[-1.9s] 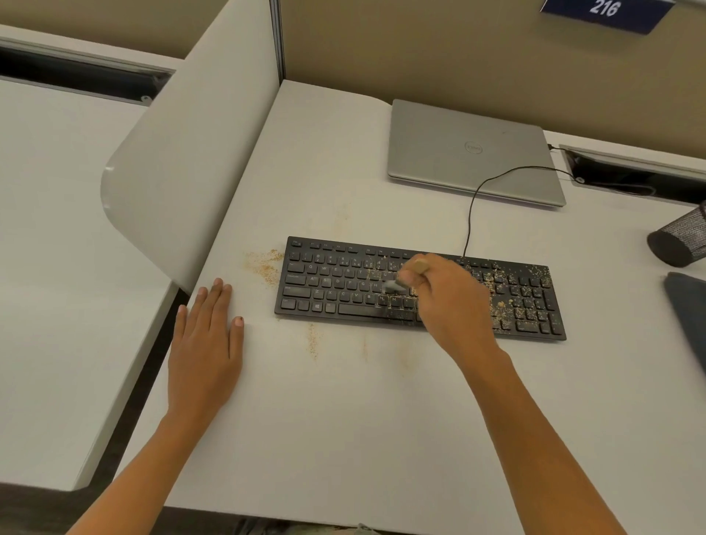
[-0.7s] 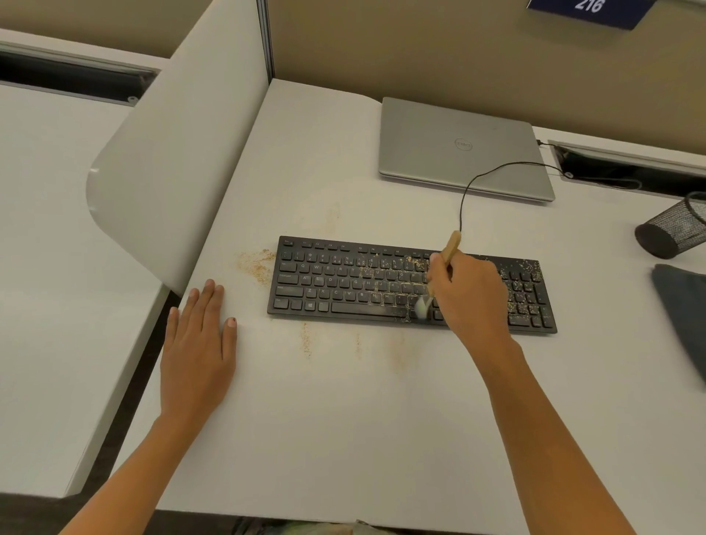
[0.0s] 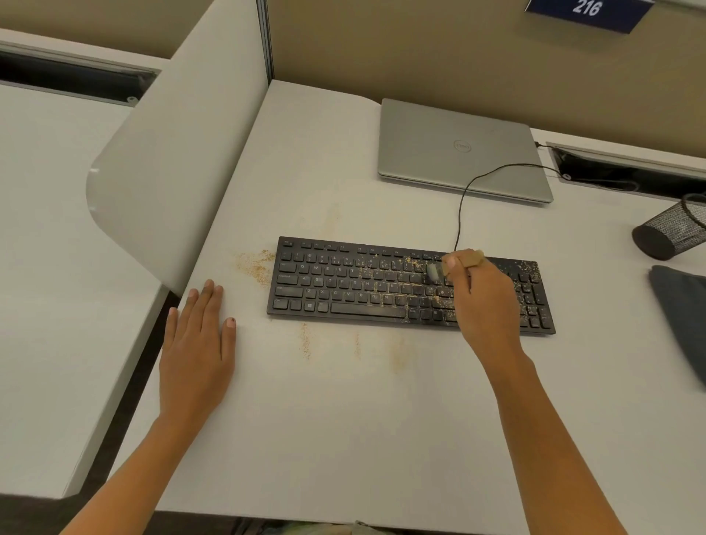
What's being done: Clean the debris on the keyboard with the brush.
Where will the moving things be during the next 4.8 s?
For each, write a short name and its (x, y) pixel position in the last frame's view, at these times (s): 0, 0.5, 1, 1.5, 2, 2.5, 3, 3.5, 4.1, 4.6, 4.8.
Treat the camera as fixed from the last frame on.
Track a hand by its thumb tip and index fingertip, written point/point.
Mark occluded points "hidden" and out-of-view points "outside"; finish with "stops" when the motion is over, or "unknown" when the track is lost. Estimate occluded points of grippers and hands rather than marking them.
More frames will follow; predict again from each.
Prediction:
small wooden-handled brush: (452, 265) (457, 280) (474, 275) (474, 285) (486, 269) (490, 285) (497, 295) (462, 303) (502, 299) (463, 313) (478, 312)
right hand: (458, 256)/(449, 280) (450, 265)/(442, 287) (476, 265)/(463, 276) (480, 276)/(470, 283) (492, 263)/(480, 272) (494, 279)/(490, 308) (498, 286)/(487, 309) (467, 297)/(454, 302) (501, 292)/(492, 312) (464, 303)/(451, 315) (478, 304)/(464, 309)

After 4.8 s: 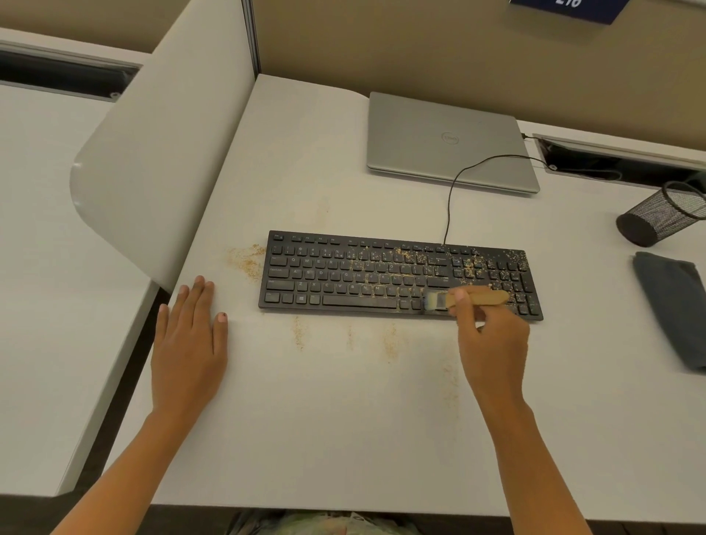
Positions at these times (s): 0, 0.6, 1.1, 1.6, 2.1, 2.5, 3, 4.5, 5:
small wooden-handled brush: (466, 299) (476, 325) (422, 322) (490, 316) (525, 320) (525, 318) (426, 255) (495, 242) (493, 240)
right hand: (465, 291)/(452, 297) (479, 325)/(469, 320) (429, 320)/(418, 310) (494, 314)/(484, 319) (538, 318)/(523, 324) (536, 315)/(523, 323) (429, 249)/(420, 252) (506, 236)/(499, 244) (503, 234)/(493, 237)

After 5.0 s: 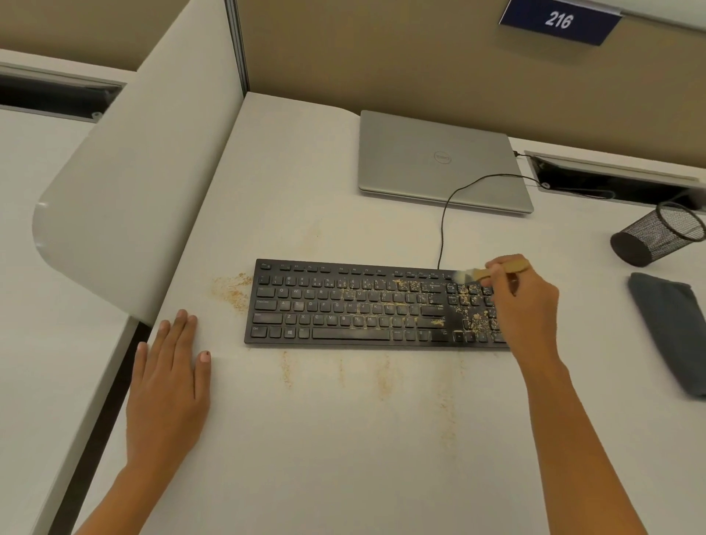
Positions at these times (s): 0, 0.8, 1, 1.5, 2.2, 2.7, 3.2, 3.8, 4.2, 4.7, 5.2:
small wooden-handled brush: (491, 270) (540, 261) (548, 275) (555, 273) (547, 283) (508, 269) (468, 255) (452, 257) (445, 270) (434, 271) (422, 263)
right hand: (501, 265)/(490, 267) (551, 257)/(539, 259) (560, 266)/(551, 278) (562, 267)/(549, 271) (563, 275)/(552, 281) (511, 264)/(501, 267) (475, 245)/(470, 261) (461, 245)/(454, 266) (450, 243)/(443, 267) (439, 245)/(433, 270) (423, 246)/(418, 273)

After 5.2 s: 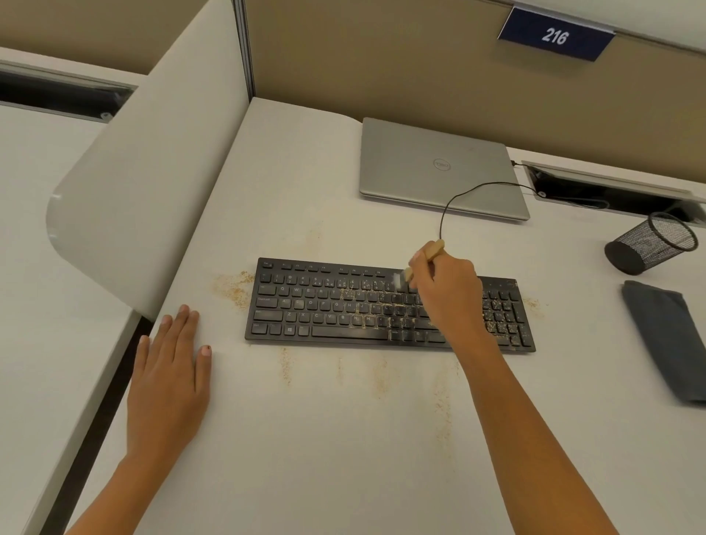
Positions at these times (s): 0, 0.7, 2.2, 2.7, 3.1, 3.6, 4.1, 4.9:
small wooden-handled brush: (419, 264) (409, 257) (372, 257) (356, 260) (374, 268) (361, 270) (352, 272) (360, 254)
right hand: (420, 246)/(415, 273) (411, 247)/(405, 268) (371, 241)/(371, 268) (361, 248)/(360, 266) (372, 252)/(372, 279) (359, 252)/(362, 284) (354, 263)/(350, 275) (362, 247)/(360, 278)

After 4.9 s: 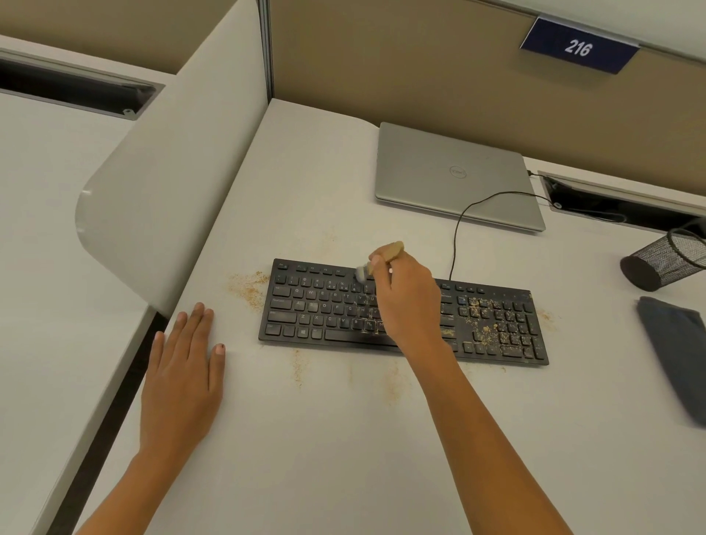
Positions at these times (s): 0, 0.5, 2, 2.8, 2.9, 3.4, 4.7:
small wooden-handled brush: (379, 260) (361, 274) (387, 263) (391, 275) (385, 271) (404, 265) (402, 278)
right hand: (381, 253)/(378, 284) (362, 268)/(356, 284) (390, 257)/(385, 269) (391, 266)/(386, 274) (391, 264)/(384, 274) (399, 253)/(398, 268) (405, 271)/(402, 278)

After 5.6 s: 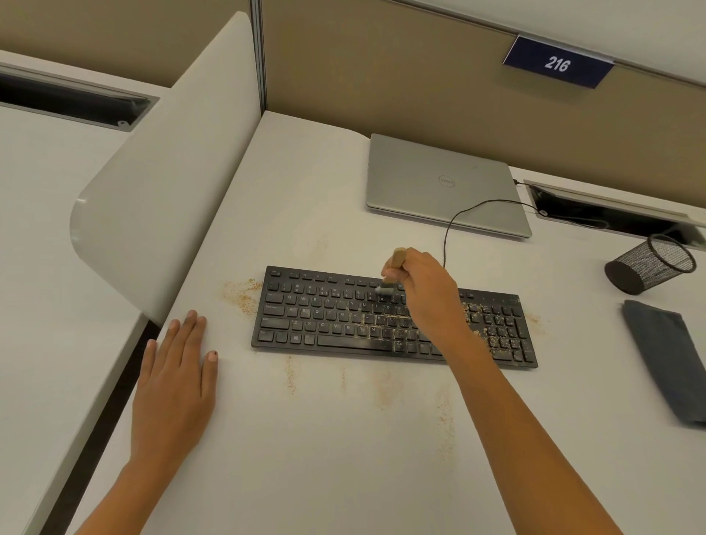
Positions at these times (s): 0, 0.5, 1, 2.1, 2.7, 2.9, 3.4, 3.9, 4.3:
small wooden-handled brush: (392, 272) (431, 276) (422, 269) (436, 286) (449, 280) (450, 285) (441, 278) (466, 277) (449, 287)
right hand: (401, 266)/(392, 271) (431, 260)/(431, 280) (422, 260)/(422, 285) (436, 273)/(435, 294) (449, 268)/(445, 289) (452, 270)/(445, 288) (452, 271)/(444, 283) (471, 271)/(465, 286) (458, 275)/(448, 295)

